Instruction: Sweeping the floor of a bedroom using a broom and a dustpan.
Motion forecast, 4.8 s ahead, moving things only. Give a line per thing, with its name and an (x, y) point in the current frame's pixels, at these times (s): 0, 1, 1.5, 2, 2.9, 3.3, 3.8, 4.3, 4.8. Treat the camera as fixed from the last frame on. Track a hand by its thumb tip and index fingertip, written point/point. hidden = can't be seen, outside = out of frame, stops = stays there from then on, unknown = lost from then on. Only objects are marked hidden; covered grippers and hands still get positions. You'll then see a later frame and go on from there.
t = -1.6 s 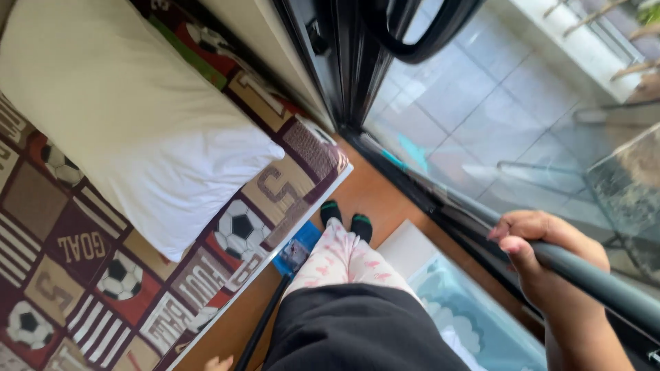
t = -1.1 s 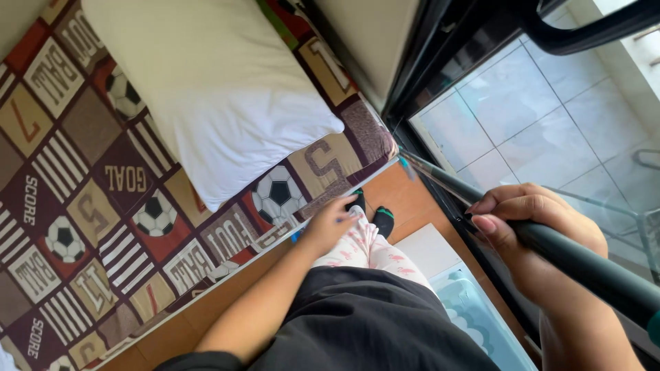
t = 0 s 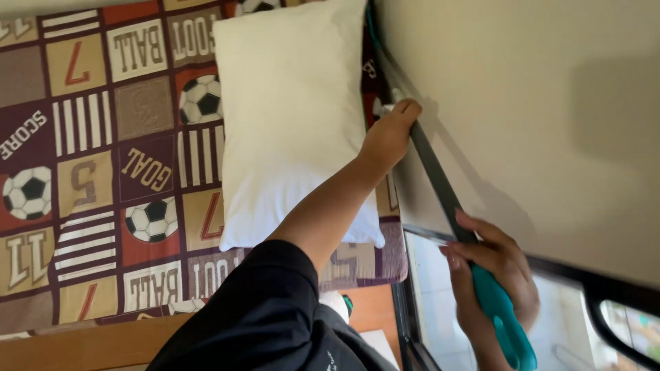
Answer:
grey and teal broom: (410, 118) (403, 166) (416, 246) (417, 125) (418, 236) (424, 287) (418, 291) (419, 292) (420, 276)
left hand: (403, 129)/(421, 116) (429, 223)/(419, 206) (459, 297)/(453, 298) (451, 186)/(451, 186) (433, 285)/(438, 272) (446, 351)/(448, 343) (435, 360)/(438, 353) (436, 354)/(438, 347) (449, 325)/(450, 326)
right hand: (449, 251)/(458, 247) (446, 264)/(449, 251) outside/(496, 359) (457, 258)/(466, 250) (461, 337)/(466, 328) outside outside outside outside

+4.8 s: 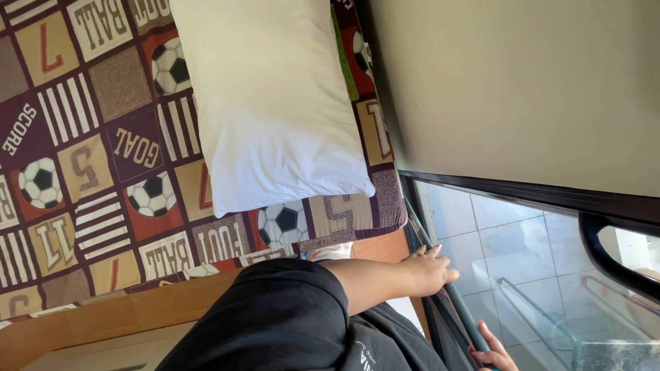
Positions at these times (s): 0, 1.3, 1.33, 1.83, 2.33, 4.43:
grey and teal broom: (421, 232) (428, 263) (428, 264) (436, 221) (435, 229) (433, 313)
left hand: (448, 280)/(451, 280) (451, 313)/(457, 308) (452, 321)/(458, 315) (471, 288)/(478, 293) (437, 258)/(441, 253) outside
right hand: (483, 362)/(480, 356) outside outside outside (459, 332)/(466, 329) outside

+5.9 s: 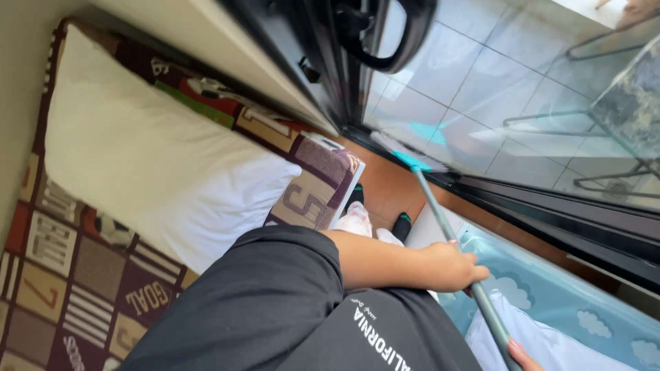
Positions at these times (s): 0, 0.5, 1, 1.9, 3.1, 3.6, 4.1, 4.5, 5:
grey and teal broom: (442, 222) (422, 262) (445, 259) (427, 241) (431, 285) (427, 234) (425, 205) (410, 205) (402, 193)
left hand: (467, 293)/(471, 285) (441, 324)/(449, 311) (467, 328)/(471, 313) (449, 286)/(454, 282) outside outside outside (315, 364)/(315, 368) (304, 355)/(303, 361)

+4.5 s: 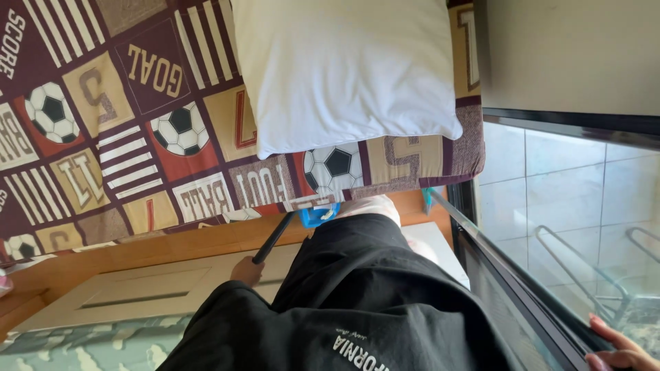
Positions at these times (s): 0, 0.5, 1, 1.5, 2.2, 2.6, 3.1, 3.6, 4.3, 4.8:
grey and teal broom: (480, 239) (496, 231) (508, 236) (449, 271) (368, 321) (324, 326) (340, 320) (340, 293) (325, 313) (275, 297)
blue long-handled dustpan: (319, 213) (325, 213) (331, 211) (334, 214) (338, 225) (332, 233) (310, 239) (306, 234) (298, 240) (294, 241)
left hand: (263, 263)/(259, 264) (262, 251)/(255, 252) (272, 246)/(265, 249) (280, 248)/(286, 238) (294, 272)/(300, 257) (295, 274)/(299, 262) (266, 283)/(272, 268) (248, 283)/(257, 264) stops
right hand: (587, 348)/(598, 361) (626, 312)/(633, 320) (615, 270)/(614, 278) (485, 310)/(482, 313) (346, 361)/(350, 361) outside/(301, 368) outside/(300, 363) (300, 331)/(321, 323) outside (216, 370)/(237, 361)

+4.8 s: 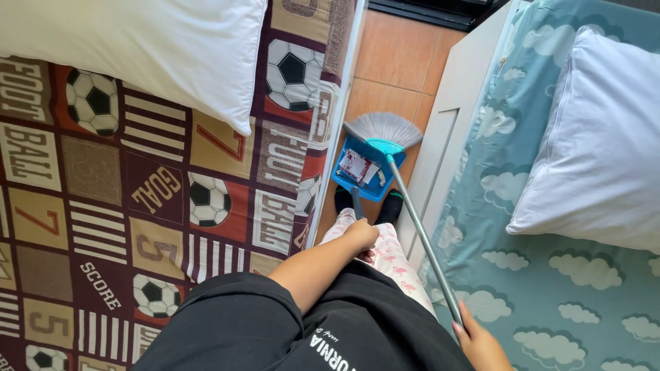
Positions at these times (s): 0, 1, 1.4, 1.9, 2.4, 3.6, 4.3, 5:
grey and teal broom: (415, 222) (438, 251) (426, 224) (408, 287) (424, 255) (409, 316) (412, 333) outside
blue long-handled dustpan: (364, 170) (367, 218) (360, 241) (354, 251) (359, 265) (349, 299) (328, 324) (324, 337)
left hand: (372, 231)/(364, 218) (364, 264)/(366, 262) (355, 290)/(355, 287) (354, 306)/(351, 301) (350, 323)/(346, 329) (343, 350)/(340, 349) outside/(321, 370) outside
right hand: (454, 324)/(461, 299) (480, 356)/(487, 328) (443, 290)/(451, 268) outside (431, 318)/(443, 297) outside/(435, 353) outside outside

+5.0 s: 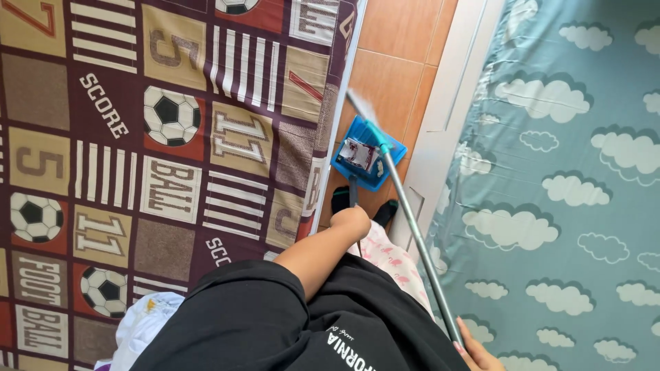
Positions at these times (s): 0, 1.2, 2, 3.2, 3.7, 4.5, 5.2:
grey and teal broom: (414, 225) (427, 269) (402, 301) (419, 300) (386, 332) outside outside
blue long-handled dustpan: (365, 157) (366, 218) (348, 244) (346, 297) (336, 309) (338, 353) outside
left hand: (358, 218)/(353, 214) (362, 280)/(358, 272) (345, 307)/(339, 293) (343, 358)/(337, 348) (332, 369)/(329, 359) outside outside
right hand: (456, 342)/(457, 318) outside/(485, 361) outside outside outside outside outside

